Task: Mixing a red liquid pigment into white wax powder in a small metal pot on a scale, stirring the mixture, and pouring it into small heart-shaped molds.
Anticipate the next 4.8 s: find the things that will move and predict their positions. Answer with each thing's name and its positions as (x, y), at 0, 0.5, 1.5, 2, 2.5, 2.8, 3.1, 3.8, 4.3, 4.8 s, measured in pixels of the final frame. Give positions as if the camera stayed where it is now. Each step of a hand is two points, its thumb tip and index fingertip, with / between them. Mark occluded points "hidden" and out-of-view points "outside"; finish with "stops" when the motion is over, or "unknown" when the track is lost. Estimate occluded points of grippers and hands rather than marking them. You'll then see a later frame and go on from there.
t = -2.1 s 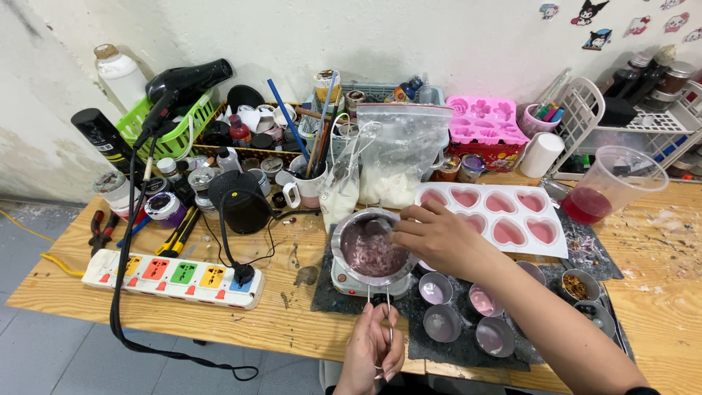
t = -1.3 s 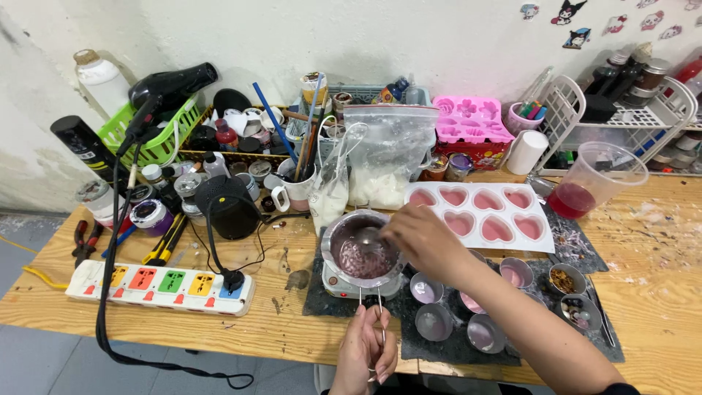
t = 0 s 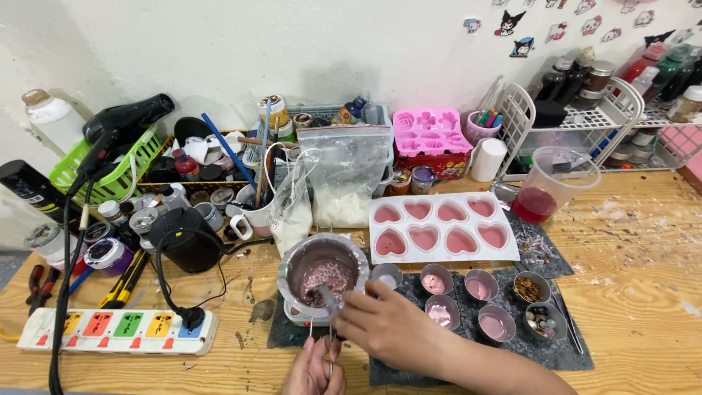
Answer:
metal spoon: (331, 301) (350, 281) (332, 289) (338, 273) (342, 276) (338, 261) (337, 252) (344, 268) (344, 251) (349, 277)
left hand: (308, 339)/(334, 354) (308, 336)/(333, 352) (311, 339)/(339, 354) (310, 342)/(341, 358) (312, 342)/(342, 357) stops
right hand: (357, 337)/(337, 317) (360, 301)/(353, 290) (350, 295)/(345, 287) (353, 284)/(344, 272) (352, 273)/(348, 270) (371, 244)/(360, 247) (368, 255)/(360, 251) (374, 244)/(363, 251) (381, 246)/(373, 244) (359, 278)/(358, 270)

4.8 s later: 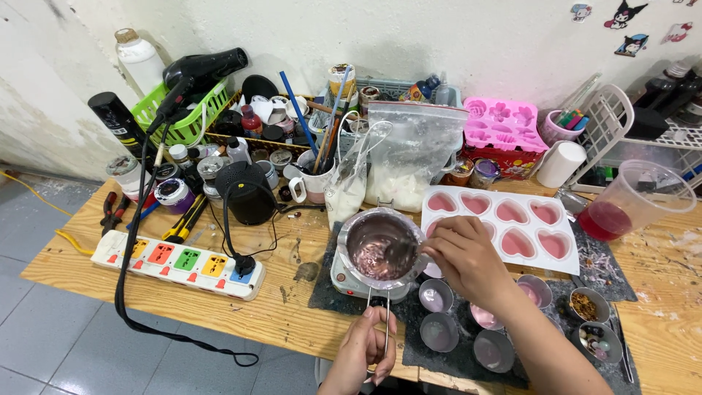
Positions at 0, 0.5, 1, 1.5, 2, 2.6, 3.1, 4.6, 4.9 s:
metal spoon: (414, 250) (396, 255) (410, 243) (398, 253) (411, 240) (401, 233) (406, 247) (406, 261) (407, 245)
left hand: (365, 306)/(393, 330) (363, 307)/(392, 328) (367, 307)/(395, 329) (369, 309)/(396, 328) (373, 310)/(395, 333) (360, 303)/(384, 324) (333, 305)/(325, 279) (325, 298)/(317, 269) (325, 299)/(317, 270)
right hand: (424, 253)/(425, 245) (408, 264)/(402, 253) (420, 249)/(417, 243) (407, 266)/(401, 256) (422, 247)/(421, 242) (441, 222)/(425, 224) (417, 258)/(414, 248) (421, 264)/(415, 258) (421, 258)/(415, 250)

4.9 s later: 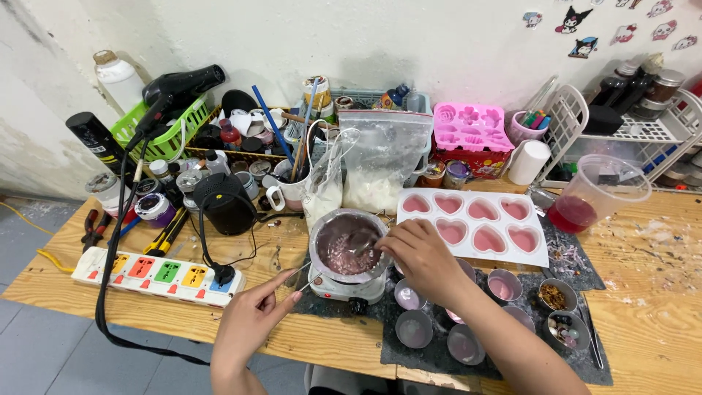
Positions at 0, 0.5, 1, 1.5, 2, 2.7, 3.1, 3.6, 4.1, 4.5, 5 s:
small metal melting pot with wire handle: (350, 246) (350, 248) (349, 248) (344, 248) (338, 247) (333, 251) (334, 251) (337, 251) (336, 251) (339, 250) (344, 251)
metal spoon: (371, 240) (370, 241) (366, 240) (376, 236) (371, 242) (356, 244) (353, 243) (357, 233) (336, 235) (360, 249) (349, 237)
left hand: (298, 298)/(291, 271) (299, 300)/(289, 274) (304, 305)/(293, 294) (332, 336)/(334, 322) (328, 312)/(356, 330) (344, 317)/(372, 332) (361, 320)/(378, 336) (353, 299)/(380, 318) (358, 299)/(383, 317) (359, 300)/(387, 316) (355, 305)/(381, 329)
right hand: (385, 252)/(379, 244) (385, 251)/(378, 242) (388, 243)/(378, 237) (404, 254)/(393, 241) (404, 255)/(393, 246) (382, 260)/(361, 246) (360, 245)/(362, 240) (385, 247)/(369, 235) (359, 254)/(341, 242) (365, 238)/(367, 238) (384, 238)/(376, 234)

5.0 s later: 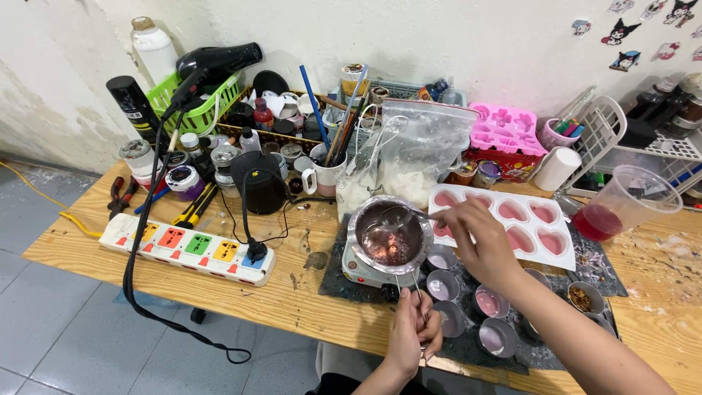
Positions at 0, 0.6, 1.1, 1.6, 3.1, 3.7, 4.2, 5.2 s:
metal spoon: (410, 218) (415, 226) (416, 248) (415, 224) (400, 224) (402, 229) (421, 225) (402, 233)
left hand: (399, 288)/(423, 312) (397, 289)/(420, 316) (394, 288)/(416, 316) (395, 285)/(415, 311) (396, 284)/(415, 309) (399, 285)/(418, 312) (399, 288)/(418, 314) (393, 288)/(408, 314)
right hand: (447, 221)/(439, 217) (450, 218)/(436, 219) (438, 255)/(429, 246) (431, 230)/(429, 225) (421, 230)/(413, 223) (415, 230)/(411, 226) (436, 225)/(434, 220) (413, 226)/(408, 223)

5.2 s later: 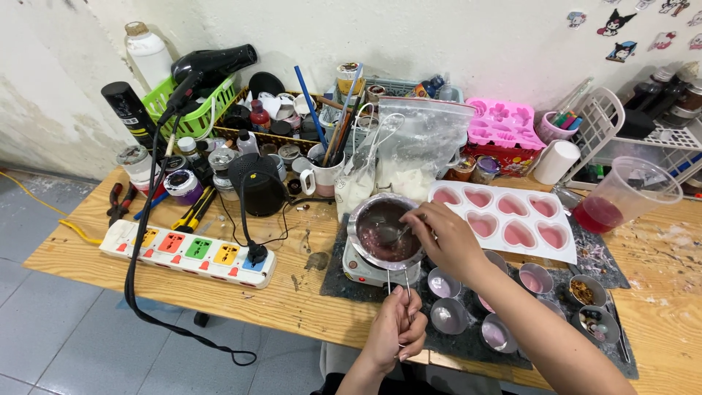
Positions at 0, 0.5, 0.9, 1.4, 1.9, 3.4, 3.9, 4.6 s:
metal spoon: (401, 229) (404, 238) (415, 235) (419, 220) (425, 218) (436, 202) (416, 225) (425, 216)
left hand: (394, 285)/(410, 311) (394, 286)/(410, 312) (393, 285)/(411, 310) (376, 295)/(378, 273) (325, 255)/(332, 246) stops
right hand: (412, 223)/(408, 220) (427, 242)/(416, 235) (428, 234)/(423, 230) (436, 233)/(427, 221) (440, 227)/(437, 219) (467, 206)/(458, 203) (447, 211)/(434, 214) (441, 233)/(434, 223)

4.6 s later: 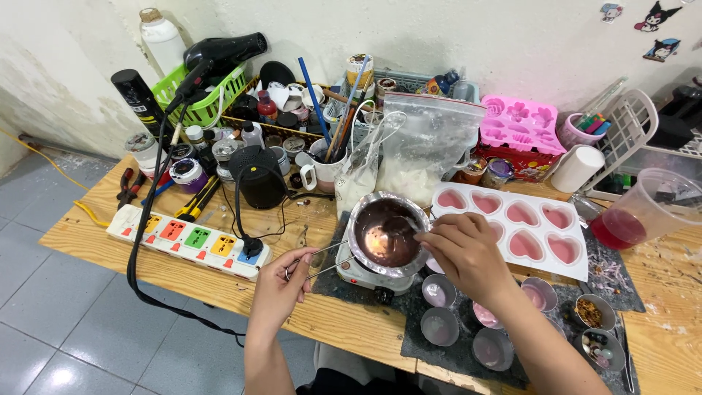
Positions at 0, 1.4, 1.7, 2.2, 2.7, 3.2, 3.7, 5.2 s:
metal spoon: (411, 228) (410, 249) (414, 226) (411, 241) (417, 217) (419, 234) (417, 234) (408, 239)
right hand: (427, 247)/(420, 236) (431, 237)/(424, 239) (454, 218)/(441, 217) (425, 249)/(427, 244) (444, 226)/(436, 220) (431, 247)/(428, 237) (429, 244)/(427, 235) (429, 241)/(422, 237)

